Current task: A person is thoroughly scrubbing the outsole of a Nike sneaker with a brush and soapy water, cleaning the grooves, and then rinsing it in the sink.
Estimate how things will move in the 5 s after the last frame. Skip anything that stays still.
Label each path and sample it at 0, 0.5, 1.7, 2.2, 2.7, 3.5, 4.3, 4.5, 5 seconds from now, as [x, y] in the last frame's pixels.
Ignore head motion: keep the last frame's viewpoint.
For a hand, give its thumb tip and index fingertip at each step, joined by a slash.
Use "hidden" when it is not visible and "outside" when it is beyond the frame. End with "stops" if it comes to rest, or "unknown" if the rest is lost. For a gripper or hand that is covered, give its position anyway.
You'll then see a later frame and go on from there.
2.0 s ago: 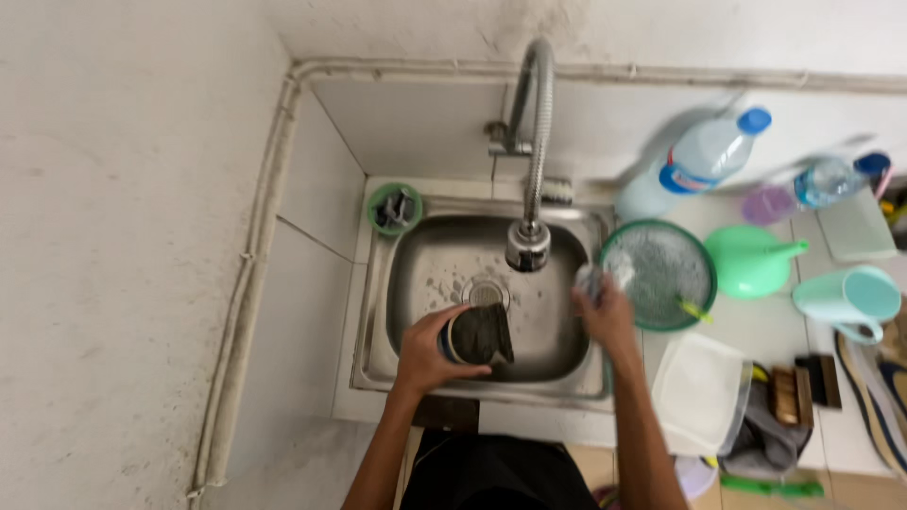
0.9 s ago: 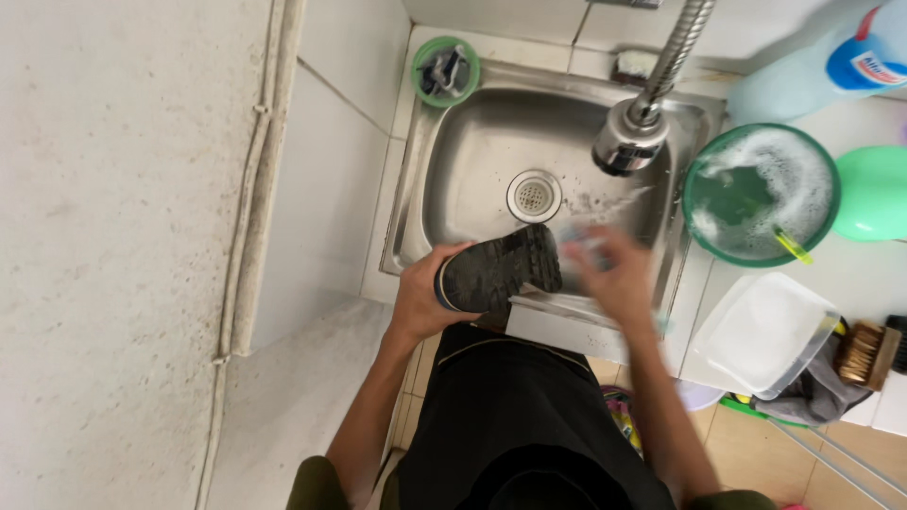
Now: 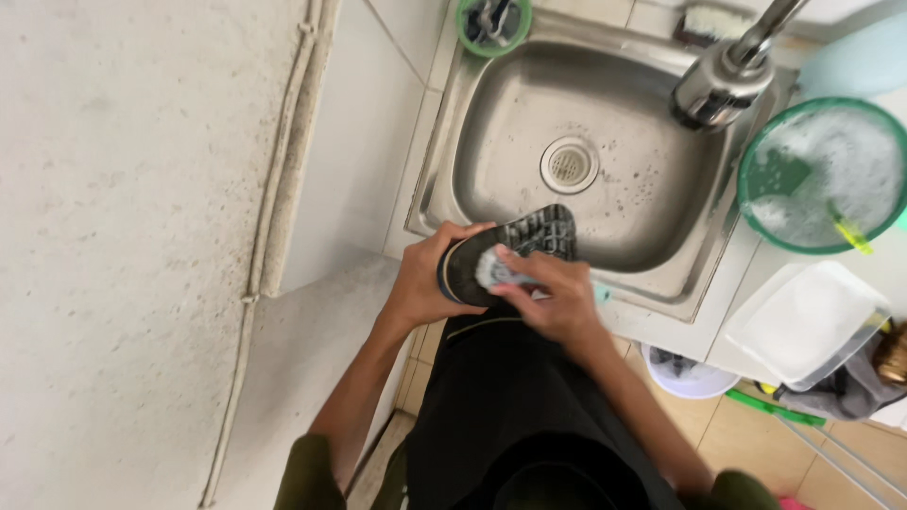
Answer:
tan Nike sneaker with black sole: [505, 252] [513, 247] [497, 260] [497, 257] [492, 277] [483, 257] [484, 257] [480, 262] [482, 271]
light teal scrub brush: [541, 280] [551, 273] [564, 245] [564, 255] [551, 249] [543, 250] [552, 299] [544, 275] [562, 256]
left hand: [500, 311]/[483, 238] [501, 315]/[504, 234] [501, 314]/[500, 232] [501, 314]/[499, 231] [503, 320]/[491, 249] [474, 303]/[472, 226] [469, 313]/[462, 236] [476, 314]/[468, 234] [476, 326]/[473, 244]
right hand: [492, 295]/[500, 265] [497, 294]/[507, 274] [478, 295]/[476, 261] [481, 308]/[475, 277] [484, 264]/[489, 234] [482, 235]/[500, 215] [500, 291]/[510, 270] [499, 257]/[514, 244] [516, 231]/[535, 220]

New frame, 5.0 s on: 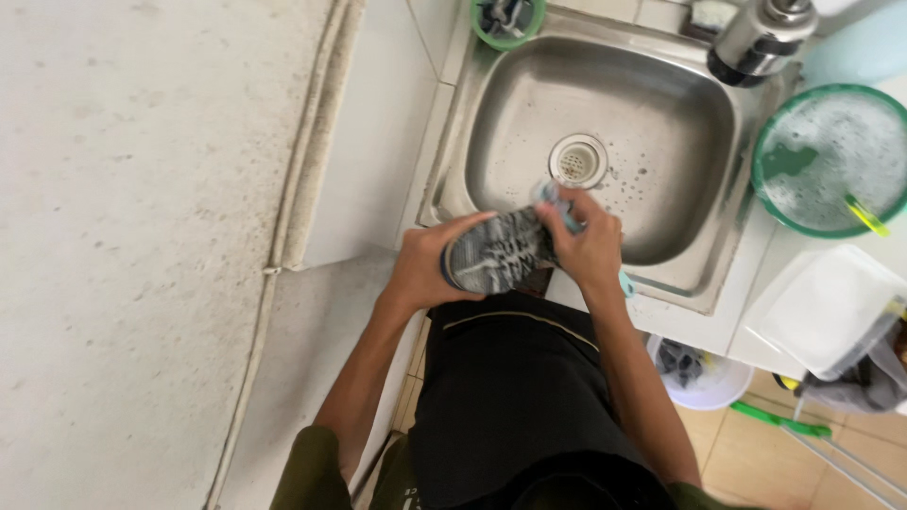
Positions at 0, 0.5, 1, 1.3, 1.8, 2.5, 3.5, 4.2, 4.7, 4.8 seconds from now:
tan Nike sneaker with black sole: [506, 249] [509, 245] [510, 249] [508, 247] [506, 261] [508, 264] [517, 283] [518, 277] [514, 283] [519, 285]
light teal scrub brush: [582, 238] [590, 288] [611, 241] [616, 279] [577, 220] [592, 239] [616, 262] [613, 251] [614, 268] [644, 300]
left hand: [500, 307]/[497, 221] [492, 304]/[483, 225] [496, 310]/[484, 230] [493, 307]/[476, 232] [494, 309]/[479, 242] [495, 310]/[479, 252] [491, 334]/[480, 295] [499, 329]/[476, 282] [496, 351]/[463, 298] [499, 358]/[468, 301]
right hand: [535, 214]/[553, 203] [539, 281]/[556, 258] [560, 219]/[576, 198] [566, 270]/[574, 253] [547, 204]/[561, 193] [546, 209]/[557, 193] [596, 243]/[583, 222] [571, 234]/[575, 214] [573, 259]/[577, 243] [598, 292]/[600, 274]

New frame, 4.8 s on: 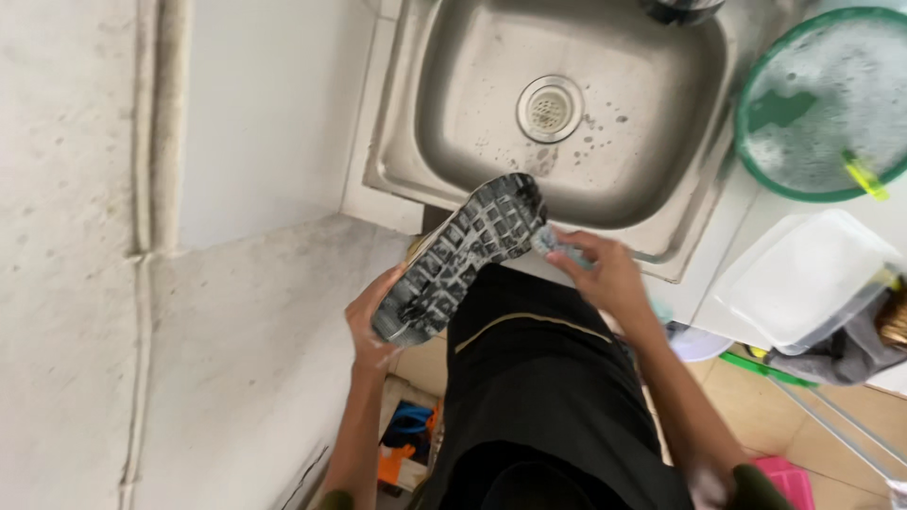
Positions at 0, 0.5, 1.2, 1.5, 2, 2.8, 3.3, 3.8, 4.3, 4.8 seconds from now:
tan Nike sneaker with black sole: [458, 259] [453, 256] [449, 250] [450, 256] [447, 251] [442, 248] [439, 247] [426, 248] [420, 250] [419, 253]
light teal scrub brush: [598, 273] [594, 226] [603, 235] [565, 209] [595, 227] [580, 176] [566, 177] [548, 203] [517, 185] [511, 157]
left hand: [432, 337]/[403, 277] [435, 330]/[394, 283] [426, 327]/[391, 286] [424, 321]/[391, 284] [423, 312]/[389, 277] [419, 312]/[384, 275] [412, 312]/[378, 274] [423, 318]/[369, 270] [395, 308]/[395, 308] [402, 303]/[392, 284]
right hand: [549, 265]/[555, 244] [546, 204]/[554, 190] [539, 226]/[547, 208] [521, 198]/[526, 181] [545, 218]/[549, 206] [529, 178]/[533, 156] [508, 179]/[510, 161] [494, 211]/[495, 189] [477, 187]/[465, 167] [479, 166]/[471, 146]

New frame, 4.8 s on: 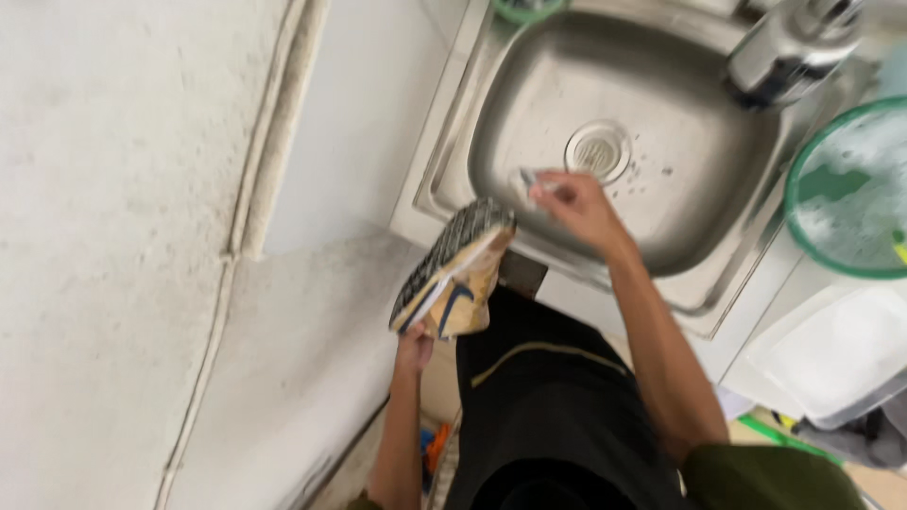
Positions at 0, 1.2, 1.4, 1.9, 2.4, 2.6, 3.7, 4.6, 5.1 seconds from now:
tan Nike sneaker with black sole: [455, 272] [477, 279] [472, 275] [489, 254] [513, 259] [516, 266] [513, 268] [498, 267] [499, 265]
light teal scrub brush: [564, 195] [563, 263] [546, 254] [555, 270] [573, 268] [594, 271] [530, 283] [557, 266] [560, 282]
left hand: [432, 318]/[424, 298] [457, 333]/[457, 248] [460, 333]/[461, 241] [479, 318]/[495, 218] [491, 310]/[531, 226] [489, 315]/[528, 227] [479, 330]/[507, 259] [459, 323]/[493, 231] [462, 317]/[482, 233]
right hand: [531, 199]/[526, 180] [521, 281]/[522, 259] [505, 272]/[507, 245] [493, 303]/[490, 273] [519, 284]/[520, 249] [530, 285]/[532, 249] [470, 287]/[487, 247] [517, 256]/[532, 245] [520, 282]/[531, 258]

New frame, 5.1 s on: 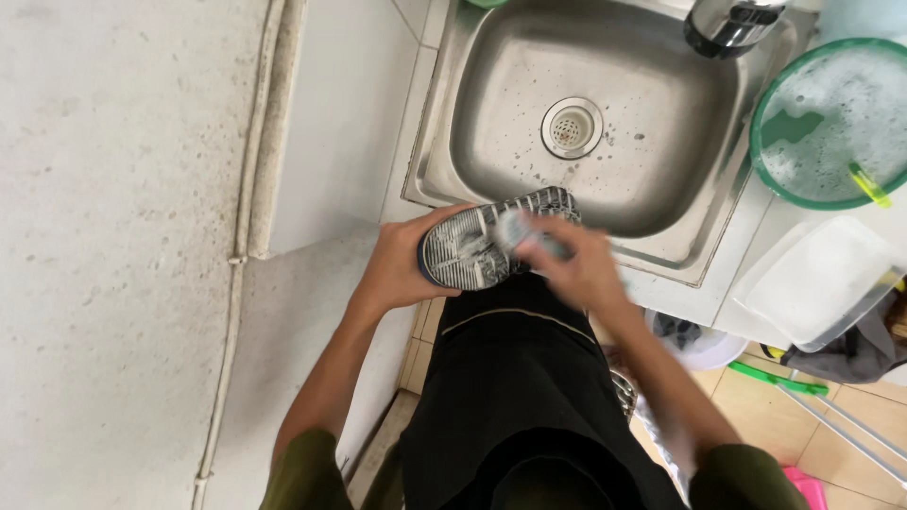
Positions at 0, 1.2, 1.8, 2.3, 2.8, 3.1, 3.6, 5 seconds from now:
tan Nike sneaker with black sole: [496, 242] [502, 229] [505, 229] [501, 234] [500, 235] [498, 235] [506, 242] [473, 258]
light teal scrub brush: [556, 251] [601, 196] [614, 207] [589, 238] [626, 240] [619, 248] [621, 217] [597, 194]
left hand: [468, 297]/[476, 214] [480, 292]/[460, 227] [481, 293]/[455, 231] [479, 298]/[455, 235] [479, 303]/[454, 239] [472, 301]/[451, 238] [475, 308]/[462, 248] [448, 310]/[436, 292]
right hand: [517, 257]/[524, 232] [545, 188]/[550, 175] [567, 197]/[575, 187] [541, 245]/[544, 224] [584, 231]/[592, 215] [582, 243]/[589, 223] [580, 199]/[587, 191] [560, 196]/[560, 177]

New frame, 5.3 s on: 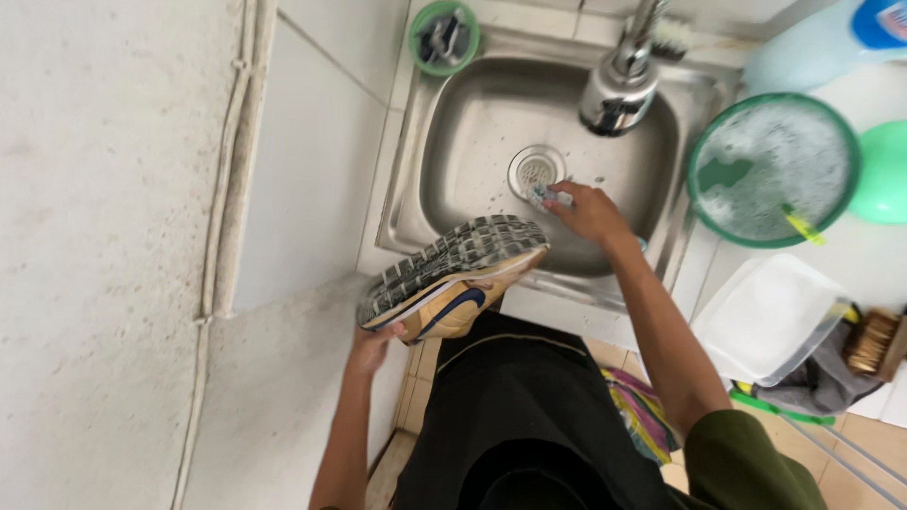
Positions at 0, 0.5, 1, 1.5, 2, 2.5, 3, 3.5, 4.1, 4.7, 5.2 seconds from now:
tan Nike sneaker with black sole: [453, 279] [514, 189] [583, 195] [614, 214] [632, 221] [644, 219] [647, 216] [598, 222] [553, 204] [510, 211] [516, 224]
slim black brush: hidden hidden hidden outside outside outside outside [716, 201] [755, 199] [560, 212] [595, 209]
left hand: [415, 328]/[403, 302] [488, 228]/[518, 167] [561, 233]/[608, 182] [596, 242]/[644, 196] [611, 256]/[655, 201] [625, 252]/[662, 199] [636, 252]/[670, 195] [591, 258]/[623, 196] [536, 239]/[564, 179] [504, 254]/[511, 196] [495, 266]/[508, 206]
right hand: [538, 206]/[543, 193] [594, 202]/[599, 184] [598, 222]/[610, 209] [725, 273]/[728, 265] outside outside outside [697, 207]/[707, 181] [742, 209]/[747, 200] [552, 200]/[546, 228] [579, 192]/[573, 215]

